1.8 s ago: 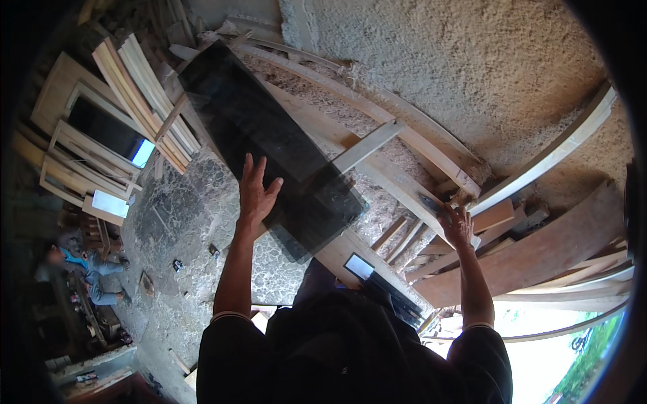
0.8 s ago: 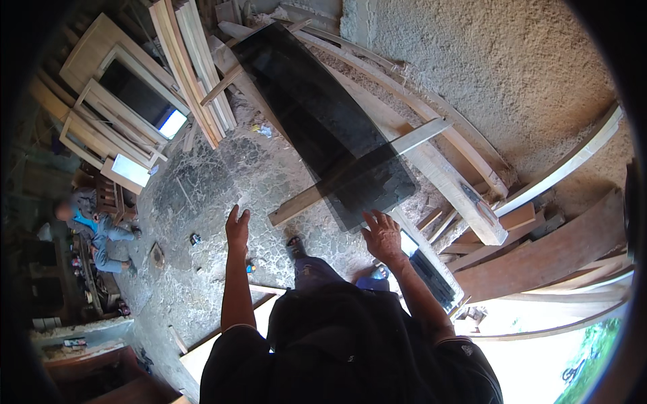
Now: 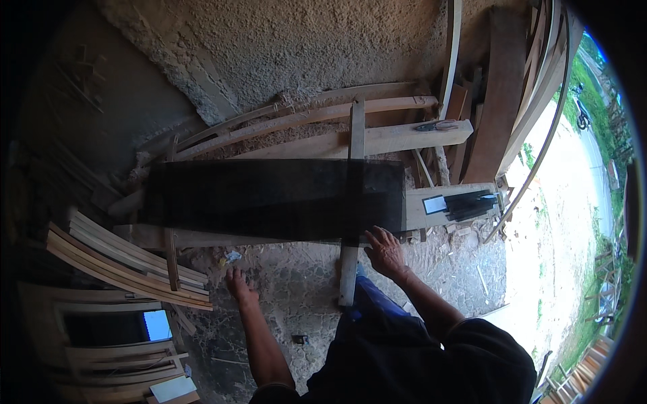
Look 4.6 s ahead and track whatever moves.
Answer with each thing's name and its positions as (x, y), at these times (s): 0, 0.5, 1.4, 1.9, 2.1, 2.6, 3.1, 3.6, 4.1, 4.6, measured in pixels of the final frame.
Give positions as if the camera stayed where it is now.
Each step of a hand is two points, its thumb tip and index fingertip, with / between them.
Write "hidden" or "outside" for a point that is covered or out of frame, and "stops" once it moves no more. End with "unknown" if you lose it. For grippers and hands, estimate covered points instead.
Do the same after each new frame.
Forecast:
long dark tinted glass pane: (278, 200) (278, 200) (261, 184) (260, 187) (255, 192) (259, 188) (243, 183) (244, 196) (215, 207) (201, 215)
left hand: (237, 266)/(231, 265) (209, 244)/(210, 246) (218, 205)/(221, 214) (223, 213)/(217, 226) (223, 214)/(220, 227) (222, 214)/(226, 230) (211, 216)/(223, 212) (214, 214)/(220, 206) (189, 230)/(193, 230) (116, 215)/(120, 210)
right hand: (369, 250)/(368, 231) (357, 243)/(360, 227) (286, 168)/(286, 151) (286, 163)/(293, 154) (285, 159)/(296, 157) (285, 158)/(299, 157) (256, 148)/(267, 144) (250, 175)/(261, 168) (252, 189)/(255, 182) (251, 191)/(253, 194)

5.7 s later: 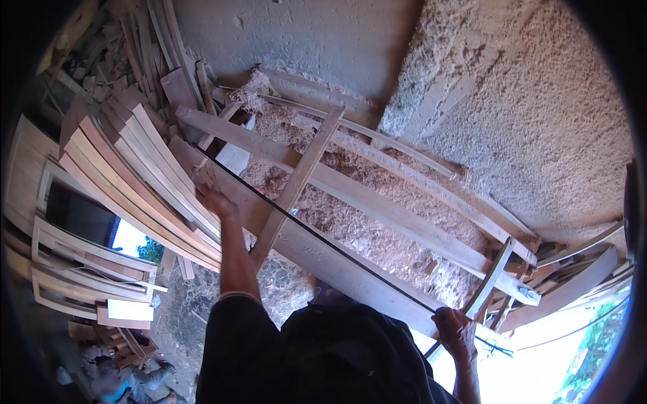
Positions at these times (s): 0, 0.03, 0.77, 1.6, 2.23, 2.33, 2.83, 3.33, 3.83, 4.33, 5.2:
long dark tinted glass pane: (318, 247) (318, 251) (338, 236) (346, 274) (352, 307) (356, 315) (355, 353) (373, 363) (514, 365) (567, 384) (462, 306)
left hand: (192, 186)/(197, 179) (205, 196)/(210, 189) (329, 253)/(345, 248) (328, 253)/(338, 260) (331, 253)/(339, 256) (333, 257)/(341, 260) (338, 289)/(348, 298) (323, 302)/(362, 282) outside/(360, 295) unknown
right hand: (433, 316)/(439, 313) (434, 318)/(440, 315) (436, 306)/(439, 302) (419, 331)/(427, 332) (390, 384)/(401, 380) (387, 393)/(398, 390) outside outside (401, 394)/(409, 389) (423, 387)/(433, 374) (354, 271)/(361, 260)

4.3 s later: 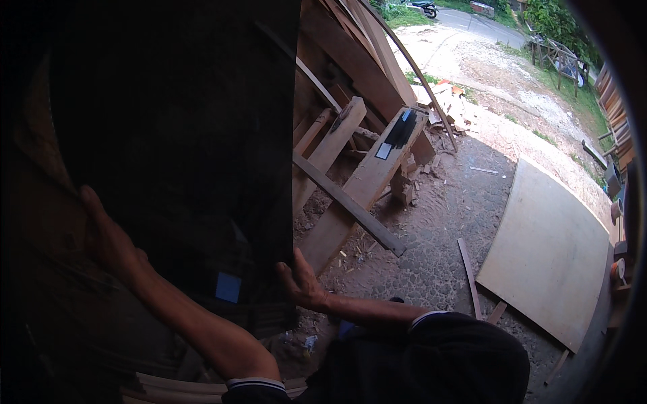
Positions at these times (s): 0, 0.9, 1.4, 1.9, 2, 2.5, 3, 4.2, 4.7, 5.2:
long dark tinted glass pane: (182, 151) (279, 215) (289, 235) (244, 290) (243, 293) (284, 260) (289, 254) (308, 216) (300, 221) (302, 234)
left hand: (86, 185)/(93, 208) (235, 201)/(218, 225) (253, 236)/(238, 250) (260, 244)/(246, 256) (260, 244)/(247, 256) (261, 247)/(245, 260) (261, 245)/(246, 258) (259, 260)/(246, 264) (257, 259)/(249, 261) (238, 263)/(248, 264)
right hand: (279, 265)/(280, 253) (237, 296)/(256, 288) (250, 313)/(259, 309) (264, 315)/(268, 313) (265, 316)/(269, 314) (258, 303)/(262, 301) (267, 317)/(269, 315) (275, 238)/(275, 231) (278, 236)/(278, 229) (281, 226)/(284, 222)

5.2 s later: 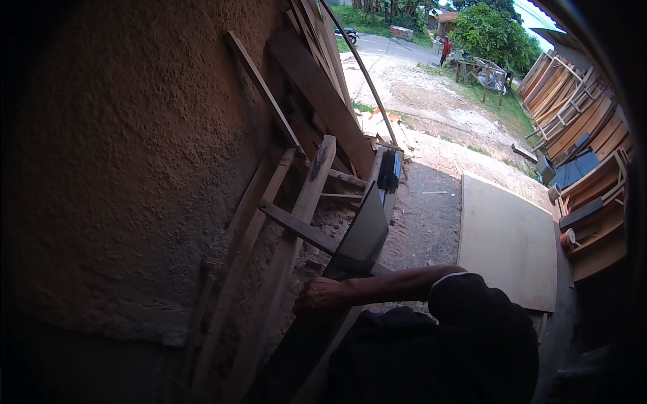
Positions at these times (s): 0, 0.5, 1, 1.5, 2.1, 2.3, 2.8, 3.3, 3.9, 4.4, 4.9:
long dark tinted glass pane: (323, 313) (277, 379) (275, 380) (275, 372) (295, 340) (295, 334) (306, 323) (299, 324) (319, 307) stops
left hand: (244, 366)/(250, 361) outside outside outside outside outside outside outside/(304, 400) (380, 300)/(382, 298) (389, 262)/(391, 263) (374, 263)/(378, 260)
right hand: (306, 316)/(306, 309) (297, 296)/(298, 294) (280, 296)/(284, 288) (279, 301)/(286, 293) (273, 310)/(281, 302) (271, 308)/(271, 300) (381, 239)/(379, 234) (417, 263)/(414, 259) (374, 231)/(371, 234) (368, 239)/(370, 237) (369, 239)/(368, 243)

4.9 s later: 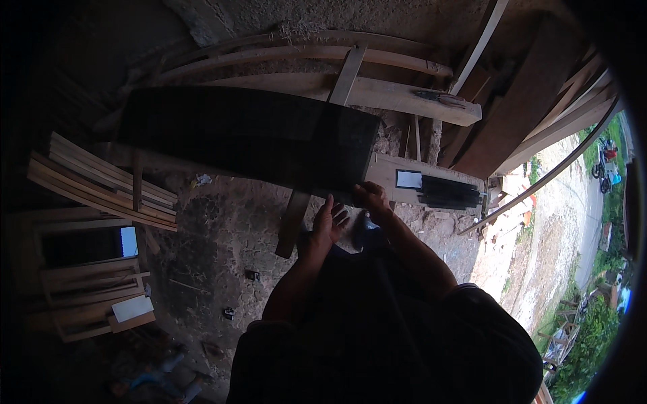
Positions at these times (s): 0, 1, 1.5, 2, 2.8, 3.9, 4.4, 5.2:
long dark tinted glass pane: (258, 134) (264, 131) (266, 130) (261, 133) (244, 126) (254, 135) stops
dark metal pliers: (440, 99) (440, 99) (440, 99) (440, 99) (430, 97) (399, 164) (378, 170) (378, 170)
left hand: (329, 195)/(337, 203) (336, 184)/(339, 189) (336, 184)/(339, 190) (335, 186)/(337, 193) (341, 180)/(344, 189) (339, 183)/(342, 189) (341, 184)/(345, 190) (345, 184)/(348, 188)
right hand: (356, 185)/(355, 187) (356, 177)/(357, 184) (358, 176)/(357, 184) (373, 170)/(374, 175) (444, 107)/(443, 100) (383, 185)/(389, 185) (362, 189)/(370, 187) (362, 192)/(371, 189)

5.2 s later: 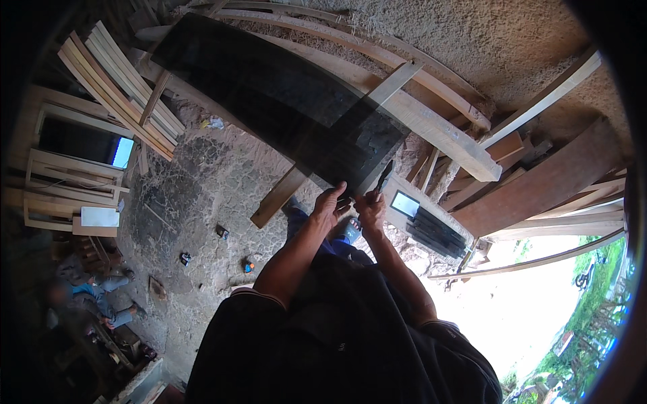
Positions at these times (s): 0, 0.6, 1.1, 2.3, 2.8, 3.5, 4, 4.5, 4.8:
dark metal pliers: (380, 183) (371, 226) (358, 228) stops
left hand: (344, 182)/(344, 188) (340, 185)/(352, 194) (344, 185)/(354, 192) stops
right hand: (356, 197)/(365, 198) (369, 240)/(370, 238) (355, 246)/(360, 241) stops

